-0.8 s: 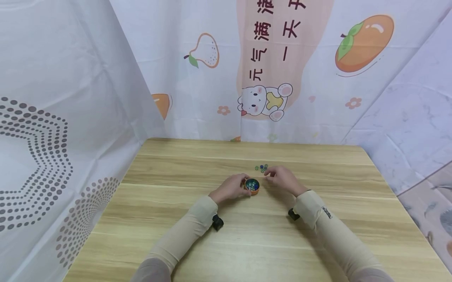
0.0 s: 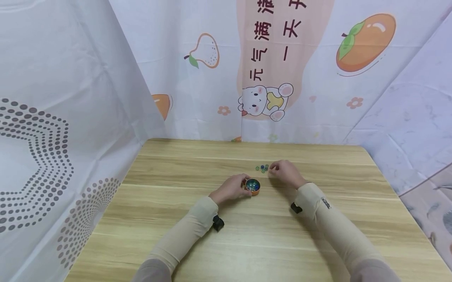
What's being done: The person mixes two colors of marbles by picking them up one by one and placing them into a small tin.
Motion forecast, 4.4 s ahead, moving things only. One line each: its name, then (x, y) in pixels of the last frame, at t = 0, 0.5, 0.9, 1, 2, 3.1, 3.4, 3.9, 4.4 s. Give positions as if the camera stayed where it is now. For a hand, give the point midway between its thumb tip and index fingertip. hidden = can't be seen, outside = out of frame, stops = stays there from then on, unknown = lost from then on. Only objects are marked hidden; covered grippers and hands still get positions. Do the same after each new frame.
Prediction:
teal glass marble: (267, 166) (267, 166) (267, 166) (267, 166) (266, 166) (265, 170) (263, 173) (257, 178) (252, 184)
right hand: (269, 171) (268, 168) (268, 167) (267, 167) (267, 168) (265, 172) (261, 175) (256, 181) (253, 184)

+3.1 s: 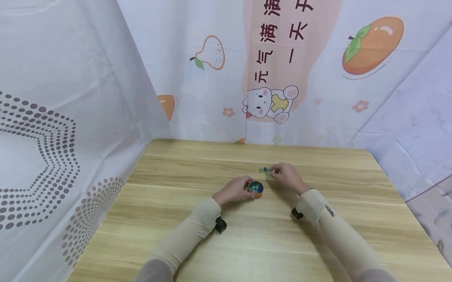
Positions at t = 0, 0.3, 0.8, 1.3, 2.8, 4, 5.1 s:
teal glass marble: (269, 172) (267, 175) (261, 180) (256, 186) hidden hidden hidden
right hand: (269, 174) (265, 177) (260, 183) (257, 186) (270, 172) (270, 172) (266, 169)

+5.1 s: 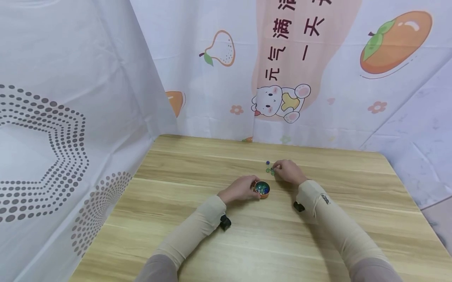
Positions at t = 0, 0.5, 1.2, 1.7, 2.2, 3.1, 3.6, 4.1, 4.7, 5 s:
dark blue glass marble: (268, 163) (268, 163) (268, 162) (268, 165) (270, 169) (269, 178) (266, 181) (263, 189) hidden hidden
right hand: (273, 170) (269, 161) (267, 163) (268, 165) (269, 169) (266, 176) (264, 180) (261, 186) stops

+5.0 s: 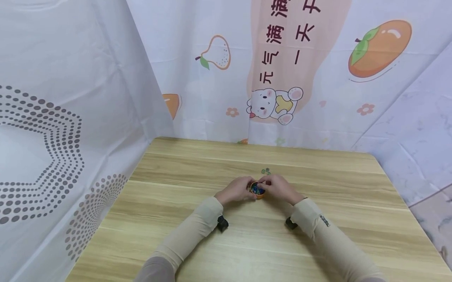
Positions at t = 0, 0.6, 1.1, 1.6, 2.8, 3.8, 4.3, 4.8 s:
right hand: (257, 187) (258, 184) (264, 179) (270, 177) (269, 176) (268, 177) stops

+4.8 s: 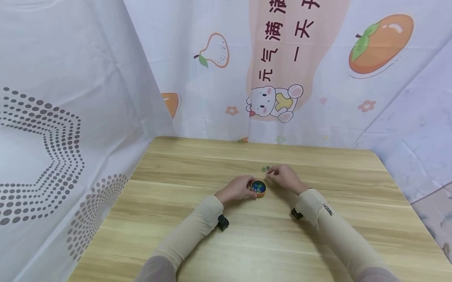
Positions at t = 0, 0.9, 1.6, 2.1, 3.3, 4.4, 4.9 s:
green glass marble: (267, 175) (262, 182) hidden hidden hidden hidden hidden
right hand: (266, 177) (261, 185) (261, 185) (263, 183) (272, 169) (267, 170) (268, 170)

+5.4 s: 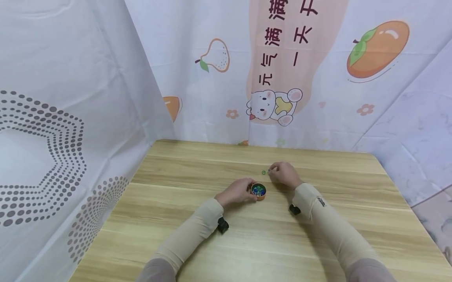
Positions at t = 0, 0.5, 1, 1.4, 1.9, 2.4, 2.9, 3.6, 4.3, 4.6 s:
teal glass marble: (269, 171) (267, 170) (267, 172) (265, 175) (264, 182) (262, 186) hidden hidden hidden hidden
right hand: (268, 173) (267, 171) (266, 174) (263, 176) (263, 185) (262, 188) (265, 187) (267, 179) (264, 176) (265, 175)

